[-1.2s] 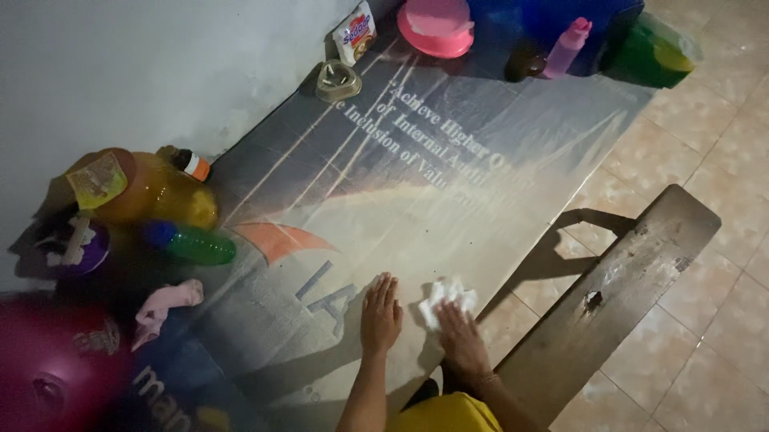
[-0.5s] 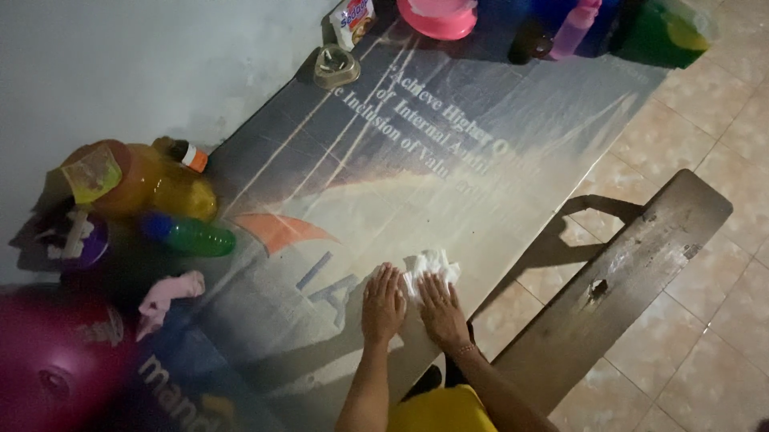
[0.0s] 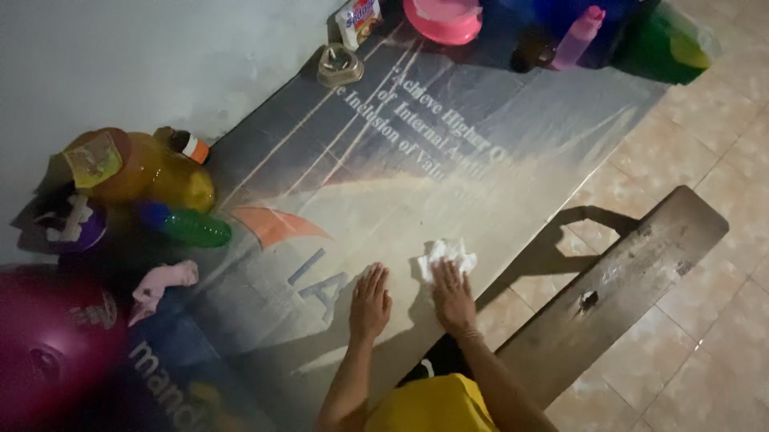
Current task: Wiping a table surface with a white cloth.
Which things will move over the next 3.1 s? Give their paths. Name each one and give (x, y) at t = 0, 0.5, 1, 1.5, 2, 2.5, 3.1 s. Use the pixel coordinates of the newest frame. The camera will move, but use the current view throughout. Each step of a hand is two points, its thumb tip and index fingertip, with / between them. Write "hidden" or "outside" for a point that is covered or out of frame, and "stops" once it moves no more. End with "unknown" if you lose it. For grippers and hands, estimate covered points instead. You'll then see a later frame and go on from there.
white cloth: (446, 260) (420, 250) (498, 222) (410, 213) (421, 184) (417, 216) (404, 220)
left hand: (388, 292)/(385, 268) (383, 273)/(378, 255) (390, 263)/(380, 242) (389, 257)/(381, 236) (386, 262)/(388, 241) (388, 261)/(387, 245) (388, 249)/(381, 233)
right hand: (432, 291)/(433, 265) (413, 284)/(413, 257) (479, 242)/(488, 218) (403, 246)/(399, 221) (409, 209)/(409, 185) (420, 247)/(406, 224) (404, 259)/(398, 231)

